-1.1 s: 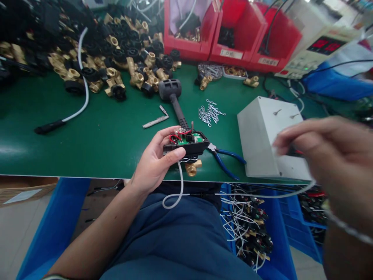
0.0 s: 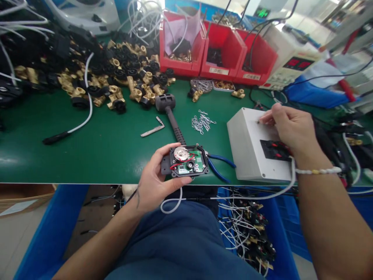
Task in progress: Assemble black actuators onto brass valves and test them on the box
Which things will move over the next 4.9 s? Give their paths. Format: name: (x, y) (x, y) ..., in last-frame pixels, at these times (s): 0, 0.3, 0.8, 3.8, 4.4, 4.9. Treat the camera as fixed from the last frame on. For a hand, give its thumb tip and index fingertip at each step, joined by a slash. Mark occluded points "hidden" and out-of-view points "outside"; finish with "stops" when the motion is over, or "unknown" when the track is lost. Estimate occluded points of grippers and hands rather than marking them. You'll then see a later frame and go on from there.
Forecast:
black actuator on brass valve with white cable: (186, 162) (185, 165) (184, 166) (179, 156) (184, 159) (195, 177)
left hand: (194, 178)/(178, 145) (195, 184)/(178, 149) (170, 149)/(184, 149) (160, 151)/(181, 140) (169, 152)/(183, 143) (196, 193)/(186, 154)
right hand: (272, 108)/(262, 121) (256, 117)/(255, 119) (259, 114)/(256, 115) (257, 117)/(254, 112) (253, 119)/(253, 116) (251, 120)/(253, 116)

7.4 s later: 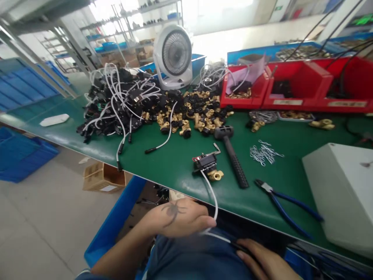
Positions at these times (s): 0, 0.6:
grey test cable with black connector: (242, 248) outside
right hand: (237, 246)/(228, 241) (228, 259)/(223, 256)

